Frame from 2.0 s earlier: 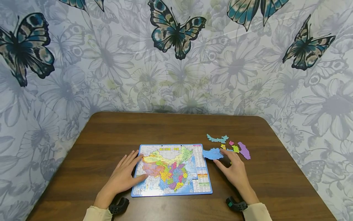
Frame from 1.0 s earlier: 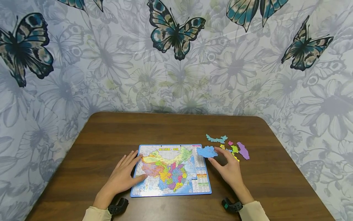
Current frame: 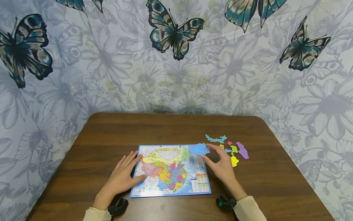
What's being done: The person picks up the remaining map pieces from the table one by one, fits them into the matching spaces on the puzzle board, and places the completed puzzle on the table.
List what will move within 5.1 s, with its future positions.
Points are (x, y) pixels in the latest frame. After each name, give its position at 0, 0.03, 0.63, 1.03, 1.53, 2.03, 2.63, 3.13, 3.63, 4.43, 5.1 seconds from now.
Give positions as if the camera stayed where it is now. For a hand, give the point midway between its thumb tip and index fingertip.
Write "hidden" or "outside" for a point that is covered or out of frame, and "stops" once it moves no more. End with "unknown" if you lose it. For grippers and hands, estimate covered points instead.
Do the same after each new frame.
large blue map puzzle piece: (199, 149) (199, 149) (193, 148) (191, 147) (186, 146) (182, 145) (179, 148) (180, 148) (180, 149) (173, 154) (167, 156)
right hand: (204, 152) (204, 152) (199, 150) (196, 150) (191, 149) (187, 149) (183, 152) (184, 152) (184, 153) (177, 158) (171, 161)

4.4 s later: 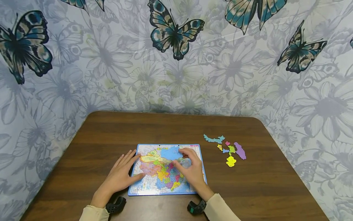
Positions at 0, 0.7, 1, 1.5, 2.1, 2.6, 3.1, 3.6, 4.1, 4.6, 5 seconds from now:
large blue map puzzle piece: (172, 153) (166, 155) (163, 156) (160, 158) (156, 160) (154, 162) (154, 163) (153, 165) (153, 164) (151, 162) (149, 161)
right hand: (175, 158) (170, 160) (167, 160) (163, 162) (159, 163) (157, 165) (157, 166) (156, 167) (156, 165) (153, 161) (150, 161)

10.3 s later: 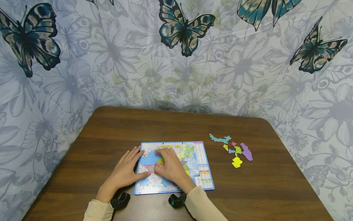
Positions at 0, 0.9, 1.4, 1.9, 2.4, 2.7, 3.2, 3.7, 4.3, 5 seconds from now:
right hand: (155, 159) (154, 158) (156, 156) (159, 149) (166, 146) (170, 148) (180, 148) (185, 148) (193, 149) (199, 154)

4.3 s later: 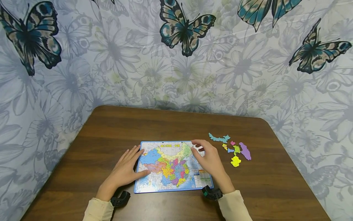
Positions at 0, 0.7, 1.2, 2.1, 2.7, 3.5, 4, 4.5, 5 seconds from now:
right hand: (191, 147) (197, 152) (202, 154) (214, 152) (222, 151) (231, 151) (235, 152) (236, 154) (236, 156)

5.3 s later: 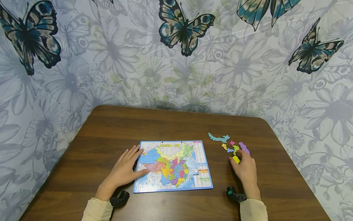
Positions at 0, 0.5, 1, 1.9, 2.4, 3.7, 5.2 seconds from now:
larger yellow map puzzle piece: (236, 160) (236, 160) (236, 160) (235, 158) (234, 158) (230, 156) (223, 155)
right hand: (236, 156) (235, 157) (235, 157) (234, 155) (232, 154) (227, 154) (220, 153)

